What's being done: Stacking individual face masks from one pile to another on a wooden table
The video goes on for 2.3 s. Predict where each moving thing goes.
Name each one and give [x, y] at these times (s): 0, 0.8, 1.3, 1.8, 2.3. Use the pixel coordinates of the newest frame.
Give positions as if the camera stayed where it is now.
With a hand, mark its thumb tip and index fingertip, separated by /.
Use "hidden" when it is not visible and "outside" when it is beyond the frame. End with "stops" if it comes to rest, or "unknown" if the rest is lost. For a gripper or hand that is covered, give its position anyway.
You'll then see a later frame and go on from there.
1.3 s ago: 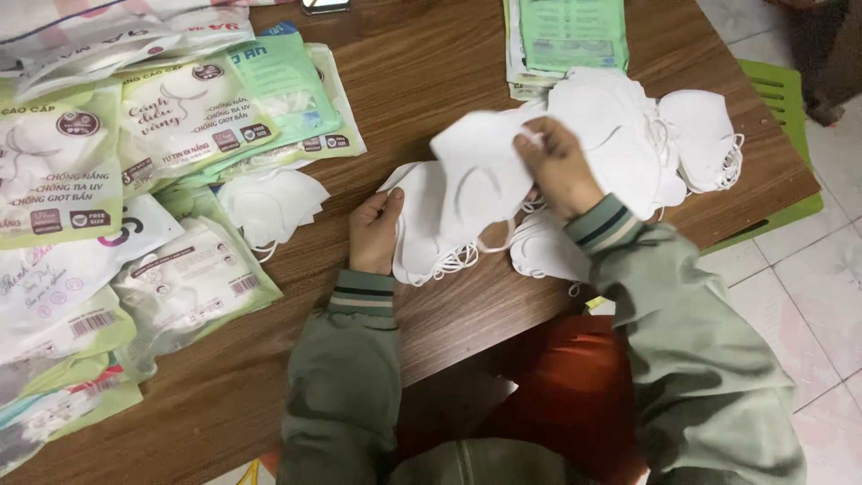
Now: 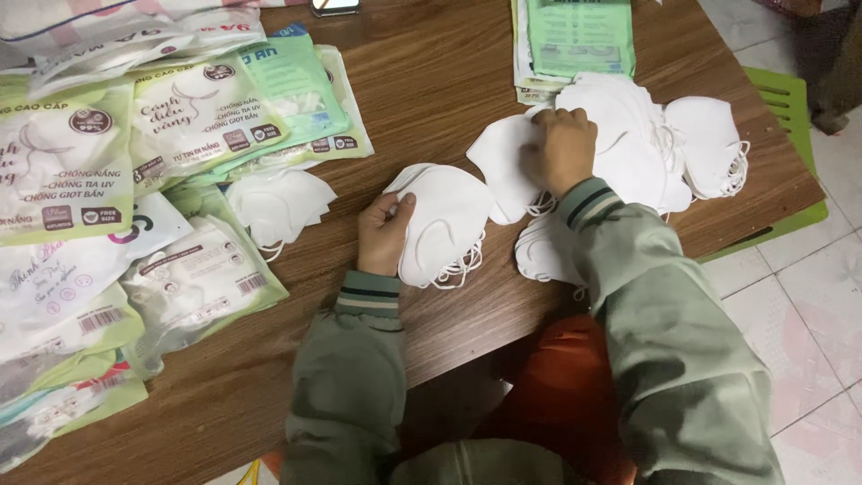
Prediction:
white face mask: [601, 128] [459, 188] [440, 204] [439, 208] hidden
white face mask: [508, 162] [508, 162] [508, 162] [512, 145] [455, 169]
left hand: [408, 195]/[411, 198] [392, 189]/[391, 171] [383, 182]/[397, 175] [388, 186]/[397, 185] [381, 186]/[393, 186]
right hand: [531, 152]/[537, 125] [481, 152]/[484, 137] [458, 171]/[459, 149] [469, 176]/[460, 160] [502, 134]/[502, 130]

